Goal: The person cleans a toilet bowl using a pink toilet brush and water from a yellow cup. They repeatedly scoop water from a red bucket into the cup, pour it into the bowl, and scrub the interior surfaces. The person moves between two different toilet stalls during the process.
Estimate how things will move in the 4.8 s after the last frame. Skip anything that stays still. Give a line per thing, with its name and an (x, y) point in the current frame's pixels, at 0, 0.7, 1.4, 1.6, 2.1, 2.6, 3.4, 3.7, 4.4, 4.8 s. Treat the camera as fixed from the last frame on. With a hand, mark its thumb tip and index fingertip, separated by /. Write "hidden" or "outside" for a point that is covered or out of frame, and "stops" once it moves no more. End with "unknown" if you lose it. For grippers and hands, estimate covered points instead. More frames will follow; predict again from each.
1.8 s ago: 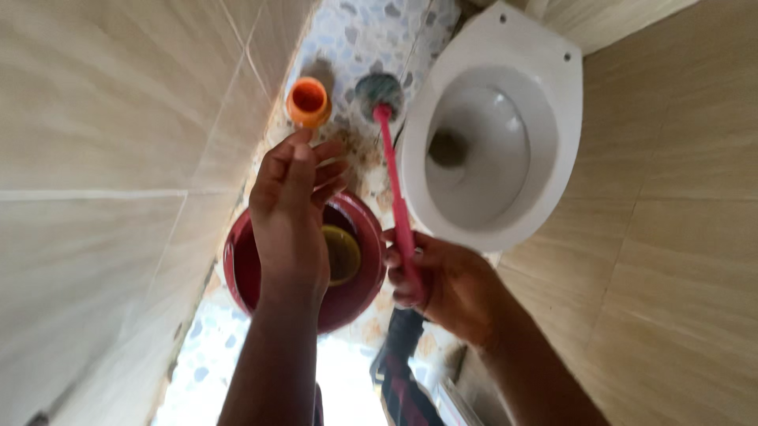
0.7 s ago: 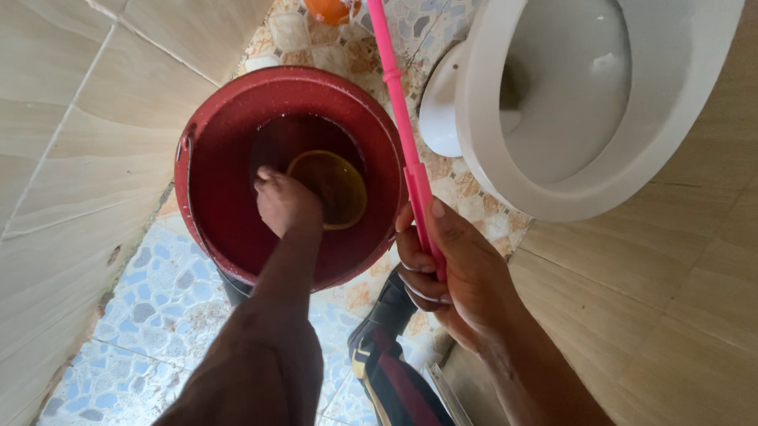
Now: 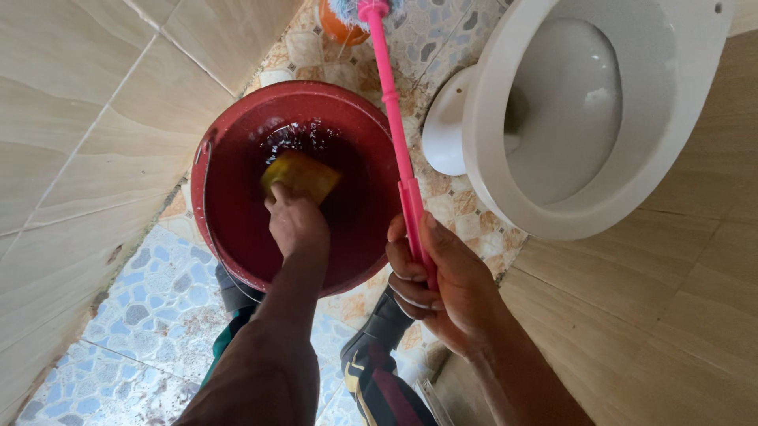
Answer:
pink toilet brush: (392, 106) outside outside outside outside (749, 145) (672, 181) (662, 156) (597, 150) (570, 136)
yellow plastic cup: (301, 178) (303, 221) outside outside outside (656, 35) (664, 16) (679, 6) (642, 13) outside
left hand: (304, 207)/(301, 196) (244, 258)/(234, 260) outside outside (601, 13)/outside (565, 68)/(547, 59) (591, 73)/(574, 43) (606, 58)/(573, 43) (565, 73)/(535, 59) (610, 48)/(583, 23)
right hand: (434, 212)/(394, 238) (582, 204)/(458, 206) outside outside/(756, 226) outside/(726, 164) outside/(740, 180) (702, 251)/(670, 205) (685, 223)/(651, 185) (614, 191)/(602, 186) (588, 155)/(561, 126)

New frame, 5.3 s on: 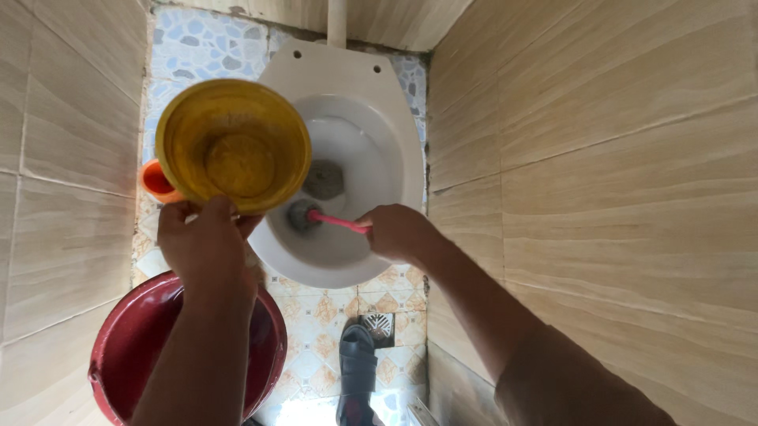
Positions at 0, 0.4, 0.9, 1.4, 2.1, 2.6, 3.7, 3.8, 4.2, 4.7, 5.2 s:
pink toilet brush: (338, 221) (351, 166) (336, 192) (365, 141) (329, 208) (335, 232) (348, 203) (355, 186) (341, 145) (370, 172) (381, 191)
yellow plastic cup: (233, 147) (246, 142) (254, 146) (262, 144) (253, 142) (254, 150) (264, 166) (257, 162) (251, 159) (245, 152) (236, 150)
left hand: (227, 196)/(209, 188) (235, 198)/(217, 191) (243, 199)/(225, 194) (248, 198)/(229, 195) (241, 200)/(221, 193) (243, 198)/(221, 195) (250, 216)/(230, 209) (244, 214)/(222, 204) (238, 208)/(217, 203) (234, 194)/(213, 187) (233, 200)/(205, 186)
right hand: (374, 235)/(355, 228) (376, 193)/(365, 177) (364, 213)/(350, 203) (402, 170)/(387, 151) (364, 218)/(353, 216) (364, 239)/(344, 233) (375, 227)/(362, 210) (382, 205)/(369, 188) (381, 166)/(361, 153) (396, 196)/(381, 177) (409, 216)/(394, 201)

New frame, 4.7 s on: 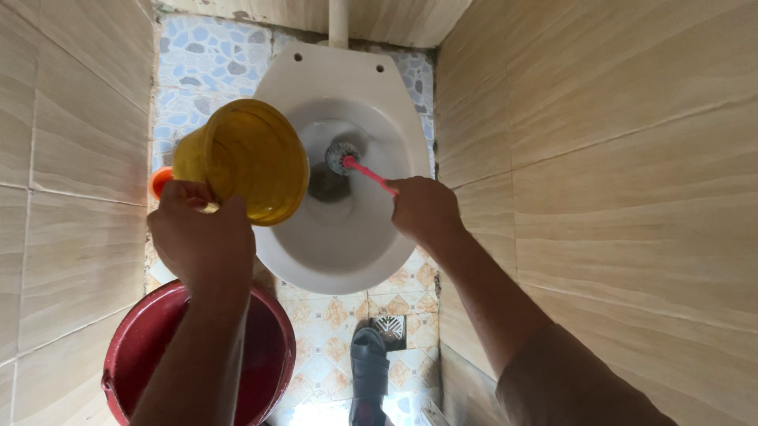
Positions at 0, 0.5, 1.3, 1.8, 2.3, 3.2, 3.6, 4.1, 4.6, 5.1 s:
pink toilet brush: (373, 176) (385, 195) (354, 263) (338, 230) (354, 158) (388, 185) (392, 178) (344, 162) (338, 178) (340, 200)
yellow plastic cup: (244, 162) (234, 161) (237, 174) (245, 177) (244, 176) (243, 167) (229, 153) (225, 159) (226, 155) (236, 152)
left hand: (234, 204)/(213, 198) (233, 211)/(204, 198) (228, 236)/(207, 225) (236, 232)/(215, 228) (234, 236)/(215, 228) (231, 227)/(212, 219) (220, 209)/(201, 201) (215, 220)/(198, 212) (216, 206)/(197, 198) (228, 213)/(210, 206)
right hand: (400, 200)/(384, 181) (414, 220)/(398, 204) (397, 292)/(380, 274) (363, 245)/(341, 228) (385, 179)/(368, 163) (419, 195)/(401, 185) (429, 190)/(421, 183) (375, 187)/(360, 171) (363, 190)/(361, 186) (367, 222)/(346, 209)

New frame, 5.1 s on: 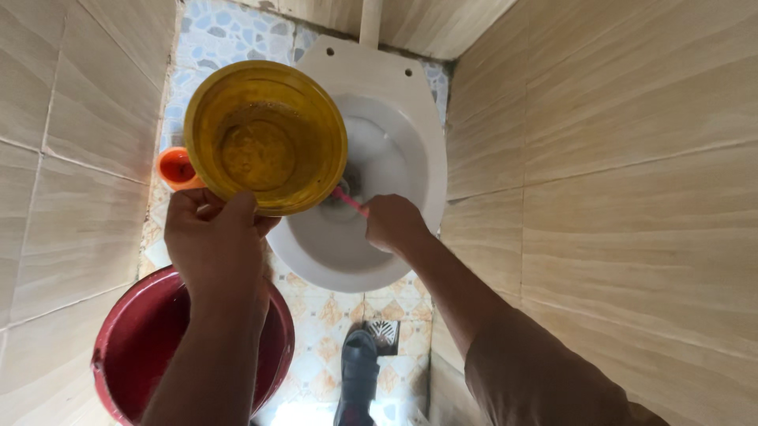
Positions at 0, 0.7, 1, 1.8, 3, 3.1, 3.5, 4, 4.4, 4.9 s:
pink toilet brush: (351, 201) (375, 255) (389, 207) (410, 166) (399, 134) (408, 124) (439, 124) (393, 130) (398, 130) (414, 126)
yellow plastic cup: (265, 138) (282, 157) (282, 151) (256, 152) (306, 73) (316, 77) (291, 67) (306, 47) (304, 29) (295, 21)
left hand: (250, 200)/(232, 190) (261, 216)/(244, 211) (263, 214)/(243, 204) (237, 212)/(215, 203) (287, 141)/(262, 131) (292, 142)/(269, 133) (277, 136)/(253, 132) (291, 103)/(267, 89) (300, 86)/(276, 58) (299, 69)/(274, 56)
right hand: (376, 226)/(356, 210) (402, 278)/(400, 275) (415, 239)/(414, 236) (441, 198)/(426, 178) (417, 171)/(408, 139) (422, 167)/(413, 134) (456, 181)/(449, 153) (417, 183)/(411, 151) (425, 179)/(415, 148) (440, 178)/(432, 147)

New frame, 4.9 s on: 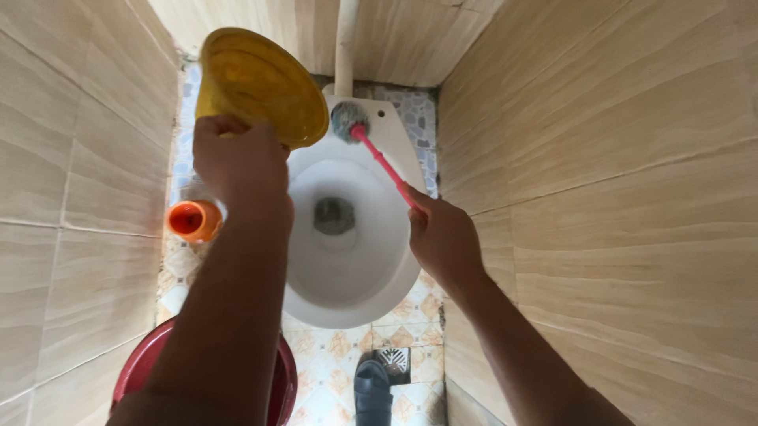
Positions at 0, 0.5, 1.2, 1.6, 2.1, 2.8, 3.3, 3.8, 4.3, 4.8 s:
pink toilet brush: (385, 163) (363, 155) (316, 241) (295, 243) (320, 325) (397, 360) (413, 320) (402, 267) (407, 218) (399, 203)
yellow plastic cup: (261, 91) (261, 114) (208, 165) (202, 159) (208, 178) (254, 190) (267, 187) (270, 161) stops
left hand: (269, 131)/(247, 122) (252, 158)/(233, 157) (207, 214)/(185, 211) (195, 220)/(174, 218) (199, 238)/(179, 231) (237, 249)/(216, 242) (252, 243)/(233, 237) (262, 217)/(240, 209) (251, 219)/(230, 211) (258, 220)/(238, 216)
right hand: (414, 209)/(405, 181) (384, 193)/(374, 166) (360, 285)/(374, 293) (336, 291)/(321, 260) (374, 397)/(362, 366) outside/(424, 411) (454, 377)/(457, 362) (435, 305)/(424, 282) (428, 232)/(433, 232) (426, 222)/(426, 223)

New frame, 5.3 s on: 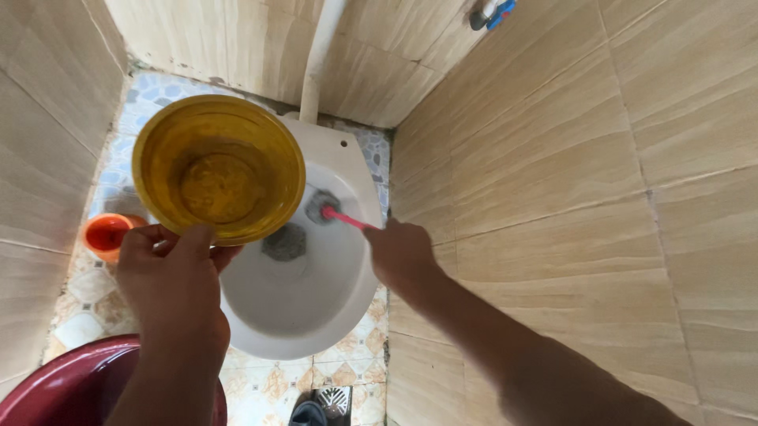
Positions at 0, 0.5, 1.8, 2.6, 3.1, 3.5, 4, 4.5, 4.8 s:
pink toilet brush: (351, 221) (349, 204) (345, 205) (338, 307) (306, 290) (289, 260) (293, 237) (290, 283) (304, 284)
yellow plastic cup: (219, 170) (217, 182) (193, 185) (171, 197) (181, 195) (176, 187) (103, 195) (102, 196) (135, 209)
left hand: (209, 226)/(189, 227) (208, 239)/(189, 235) (184, 241)/(166, 237) (162, 252)/(143, 247) (172, 248)/(152, 244) (164, 241)/(140, 226) (103, 268)/(85, 267) (100, 264)/(83, 266) (123, 264)/(108, 265)
right hand: (378, 239)/(371, 228) (392, 239)/(372, 214) (382, 219)/(387, 215) (370, 302)/(357, 305) (333, 307)/(317, 293) (299, 273)/(287, 257) (321, 266)/(309, 253) (320, 307)/(313, 304) (327, 301)/(315, 286)

